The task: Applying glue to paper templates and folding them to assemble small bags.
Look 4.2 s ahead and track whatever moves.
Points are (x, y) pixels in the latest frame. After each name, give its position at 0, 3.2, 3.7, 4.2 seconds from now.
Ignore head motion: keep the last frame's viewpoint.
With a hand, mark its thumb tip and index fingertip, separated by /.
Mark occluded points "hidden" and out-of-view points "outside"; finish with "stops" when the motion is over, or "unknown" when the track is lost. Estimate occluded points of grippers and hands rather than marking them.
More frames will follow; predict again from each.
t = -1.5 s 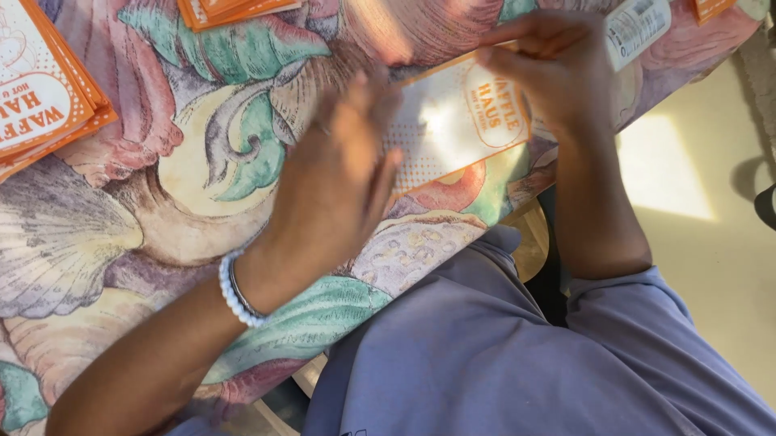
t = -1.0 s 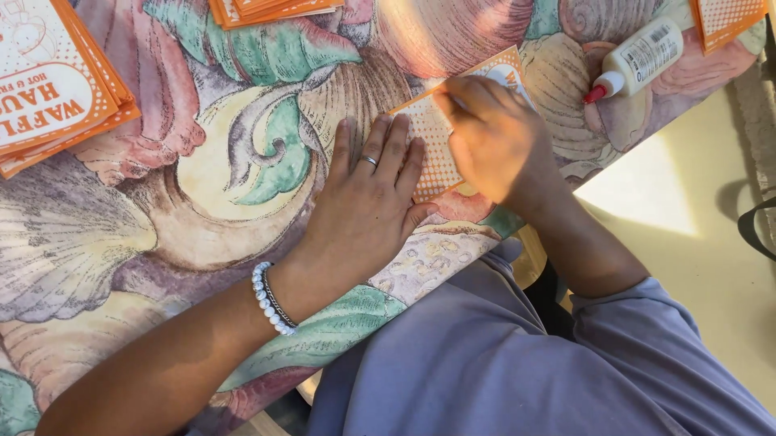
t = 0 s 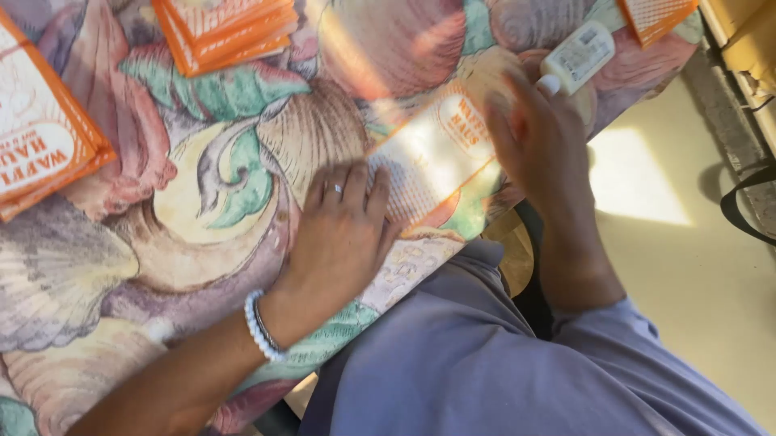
stack of folded orange paper bags: (657, 16) outside outside outside
left hand: (407, 225)/(384, 168) outside (448, 4)/outside outside
right hand: (494, 114)/(502, 87) outside (530, 5)/outside (520, 3)/outside

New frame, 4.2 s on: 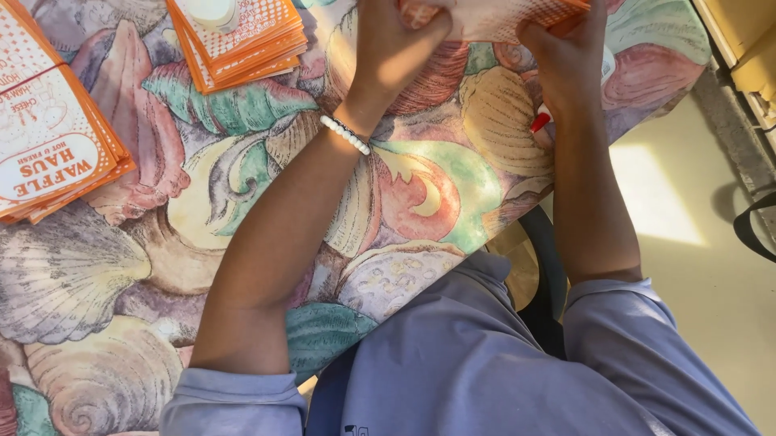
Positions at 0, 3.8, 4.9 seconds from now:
stack of folded orange paper bags: (495, 16) outside hidden
left hand: (447, 17)/outside outside/(304, 7) (203, 70)/(223, 39)
right hand: (523, 28)/outside outside (246, 39)/(237, 41)

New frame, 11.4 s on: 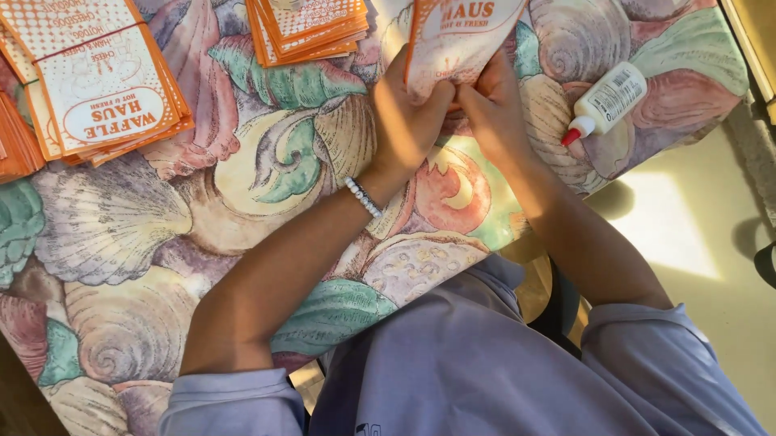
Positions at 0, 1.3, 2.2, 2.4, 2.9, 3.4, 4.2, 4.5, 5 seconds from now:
white glue bottle with red tip: (609, 101) (609, 101) (609, 101) (609, 101) (609, 101) (609, 101) (558, 157) (534, 182) (538, 161)
small bunch of Waffle Haus paper templates: (458, 42) (490, 30) (487, 36) (479, 55) outside stops
Waffle Haus paper template with white back: hidden (485, 30) (492, 33) (524, 33) (477, 80) (471, 88) (462, 104) (460, 112) (463, 118)
left hand: (438, 81)/(443, 63) (480, 111)/(478, 98) (472, 110)/(475, 44) (488, 98)/outside (416, 93)/(431, 91) (436, 130)/(452, 106) (436, 159)/(460, 144) (424, 184)/(465, 152) (422, 178)/(463, 151)
right hand: (454, 84)/(456, 46) (531, 57)/(550, 37) (538, 55)/(542, 53) (576, 46)/(574, 48) (514, 135)/(502, 102) (621, 87)/(672, 80) unknown

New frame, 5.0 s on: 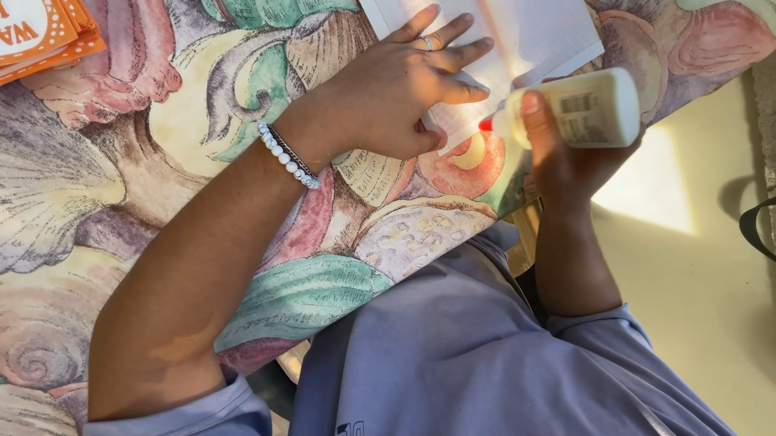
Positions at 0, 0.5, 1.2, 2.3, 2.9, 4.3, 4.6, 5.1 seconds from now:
white glue bottle with red tip: (572, 111) (570, 123) (526, 148) (599, 108) (605, 107) (628, 137) (613, 142) (585, 163)
Waffle Haus paper template with white back: (485, 51) (487, 54) (492, 57) (468, 70) (507, 67) (516, 66) (496, 67) (500, 76)
left hand: (429, 130)/(481, 96) (431, 131)/(483, 94) (425, 131)/(487, 96) (431, 133)/(495, 88) (433, 126)/(506, 63) (540, 82)/(542, 9) (528, 79)/(538, 16) (479, 160)/(519, 84)
right hand: (526, 97)/(566, 97) (533, 107)/(610, 110) (491, 122)/(524, 126) (562, 90)/(635, 114) (575, 84)/(635, 94) (594, 123)/(624, 109) (568, 120)/(612, 98) (541, 141)/(558, 143)

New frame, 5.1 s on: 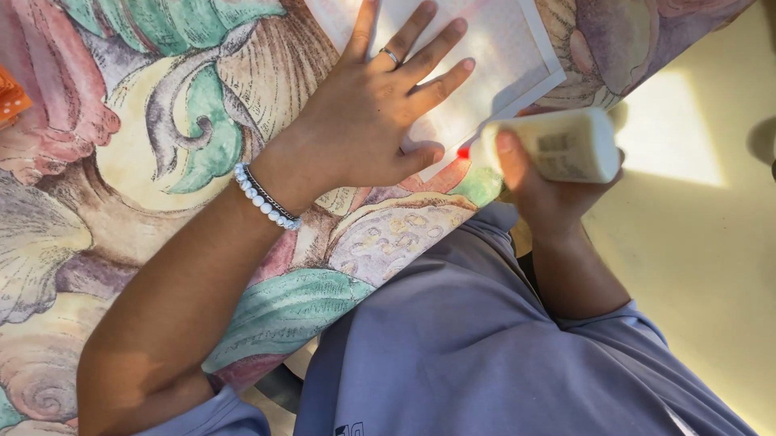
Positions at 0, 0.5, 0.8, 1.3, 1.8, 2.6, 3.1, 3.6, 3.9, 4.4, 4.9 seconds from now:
white glue bottle with red tip: (552, 145) (515, 161) (563, 132) (566, 131) (596, 111) (652, 75) (665, 68) (677, 61) (698, 33) outside outside
Waffle Haus paper template with white back: (449, 61) (445, 68) (449, 69) (449, 71) (450, 71) (451, 70) (446, 67) (447, 65) (447, 66) (430, 65) (430, 64)
left hand: (442, 154)/(470, 66) (421, 157)/(463, 68) (420, 154)/(465, 67) (421, 152)/(464, 67) (421, 151)/(461, 64) (420, 153)/(464, 66) (419, 156)/(465, 67) (418, 156)/(466, 68) (420, 155)/(467, 65) (417, 164)/(460, 98) (413, 159)/(459, 128)
right hand: (505, 125)/(523, 124) (477, 140)/(513, 137) (519, 116)/(544, 115) (524, 111)/(543, 114) (559, 94)/(605, 102) (615, 59)/(685, 72) (635, 50)/(703, 64) (643, 45)/(709, 58) (678, 13)/(715, 23) outside (486, 26)/outside

